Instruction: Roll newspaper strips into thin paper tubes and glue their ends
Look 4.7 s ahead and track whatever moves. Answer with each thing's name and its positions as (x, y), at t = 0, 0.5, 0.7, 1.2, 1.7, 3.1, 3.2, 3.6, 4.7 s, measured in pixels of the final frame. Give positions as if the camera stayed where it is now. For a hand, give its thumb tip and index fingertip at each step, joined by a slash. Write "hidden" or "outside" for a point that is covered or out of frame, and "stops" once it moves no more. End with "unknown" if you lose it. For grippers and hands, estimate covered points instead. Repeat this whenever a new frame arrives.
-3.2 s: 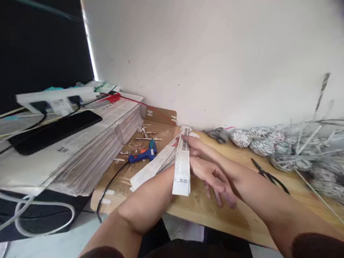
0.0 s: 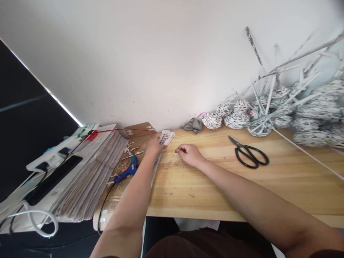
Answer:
long newspaper strip with bold headline: (163, 139) (161, 140) (160, 137) (158, 138) (158, 143) (147, 162) stops
pile of newspaper strips: (156, 165) (154, 173) (154, 173) (154, 175) (150, 177) (134, 175) stops
gray cloth: (193, 125) (193, 125) (193, 125) (193, 125) (193, 125) (193, 125) (193, 125) (196, 127) (190, 144)
left hand: (166, 145)/(159, 138) (162, 145)/(157, 136) (161, 144)/(158, 135) (164, 148)/(162, 139) (158, 160)/(159, 146) (170, 142)/(171, 141) (183, 137)/(186, 127) (195, 129)/(195, 128) (190, 142)/(190, 137)
right hand: (177, 150)/(175, 153) (177, 150)/(175, 153) (177, 150)/(176, 153) (177, 150)/(176, 153) (177, 150)/(176, 153) (177, 145)/(178, 154) (183, 138)/(183, 150) (192, 132)/(189, 144) (190, 132)/(190, 137)

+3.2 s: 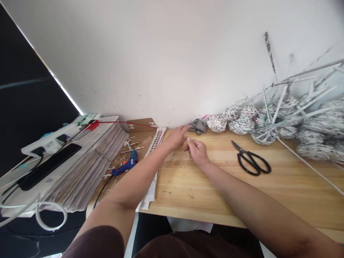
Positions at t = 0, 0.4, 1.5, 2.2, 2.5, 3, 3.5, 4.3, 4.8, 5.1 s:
long newspaper strip with bold headline: (155, 143) (155, 143) (155, 143) (155, 143) (155, 143) (155, 143) (149, 151) (140, 146) (155, 145) (166, 147)
gray cloth: (197, 126) (199, 129) (190, 146) (181, 144) (180, 146) (186, 135) (185, 132) stops
left hand: (186, 136)/(191, 127) (199, 130)/(198, 129) (193, 143)/(193, 137) (183, 137)/(184, 137) (182, 136)/(185, 134) (177, 141)/(172, 138) (150, 156)/(147, 156) (143, 149)/(139, 152) (173, 160)/(178, 158) (170, 153)/(171, 148)
right hand: (188, 138)/(186, 150) (196, 133)/(192, 145) (195, 132)/(194, 137) (185, 138)/(185, 141) (184, 140)/(185, 145) (194, 131)/(193, 133) (187, 141)/(186, 138) (188, 140)/(186, 140) (177, 154)/(170, 148) (179, 148)/(177, 150)

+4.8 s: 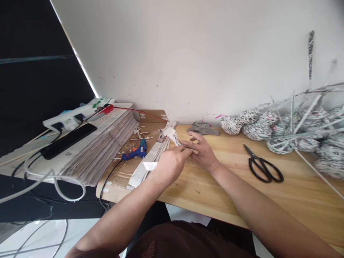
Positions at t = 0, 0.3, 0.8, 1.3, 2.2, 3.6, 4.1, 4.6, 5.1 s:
long newspaper strip with bold headline: (171, 136) (181, 140) (185, 138) (187, 141) (177, 115) (183, 143) (184, 150) (183, 168) (178, 184)
short newspaper strip with photo: hidden hidden (160, 135) (160, 137) (160, 140) (171, 152) stops
left hand: (185, 155)/(190, 153) (184, 147)/(185, 142) (157, 136)/(155, 124) (177, 141)/(182, 136) (159, 104)/(160, 102) (163, 125)/(167, 123) (167, 170)/(175, 154) (148, 182)/(153, 180) (142, 211)/(140, 242)
right hand: (188, 149)/(182, 142) (191, 143)/(189, 145) (206, 136)/(204, 139) (213, 134)/(208, 137) (212, 134)/(210, 135) (209, 134)/(207, 135) (204, 134)/(204, 136) (209, 133)/(205, 129) (214, 126)/(211, 135)

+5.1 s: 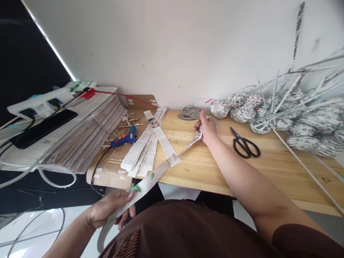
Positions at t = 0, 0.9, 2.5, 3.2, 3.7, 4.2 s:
long newspaper strip with bold headline: (168, 164) (166, 165) (191, 164) (192, 164) (199, 164) (187, 168)
left hand: (135, 190)/(134, 216) (135, 201)/(135, 215) unknown

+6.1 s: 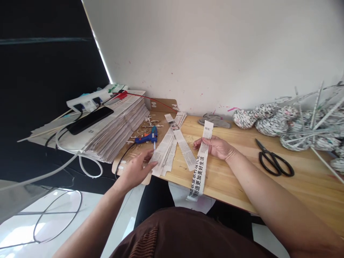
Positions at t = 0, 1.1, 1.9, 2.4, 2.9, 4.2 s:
long newspaper strip with bold headline: (200, 171) (200, 167) (200, 165) (195, 162) (193, 162) (192, 167)
pile of newspaper strips: (167, 147) (171, 150) (170, 157) (171, 160) stops
short newspaper strip with photo: (181, 140) (181, 140) (183, 139) (178, 130) stops
left hand: (156, 161)/(154, 151) (171, 152)/(169, 143) (185, 140)/(182, 136) (201, 124)/(200, 130) (204, 131)/(204, 136) (205, 134)/(207, 138)
right hand: (202, 140)/(197, 143) (201, 140)/(196, 144) (200, 140)/(196, 144) (205, 129)/(198, 140) (210, 127)/(222, 117) (206, 131)/(209, 132)

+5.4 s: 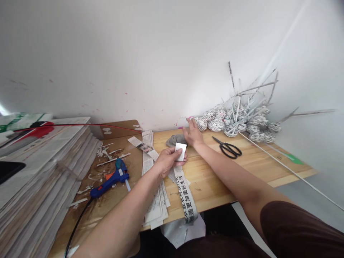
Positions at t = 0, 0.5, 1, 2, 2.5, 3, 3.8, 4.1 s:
right hand: (184, 128)/(187, 120) (189, 132)/(189, 125) (198, 128)/(197, 130) (232, 189)/(233, 192) (231, 191)/(226, 190) (196, 134)/(194, 137) (177, 135)/(181, 140) (180, 132)/(179, 128)

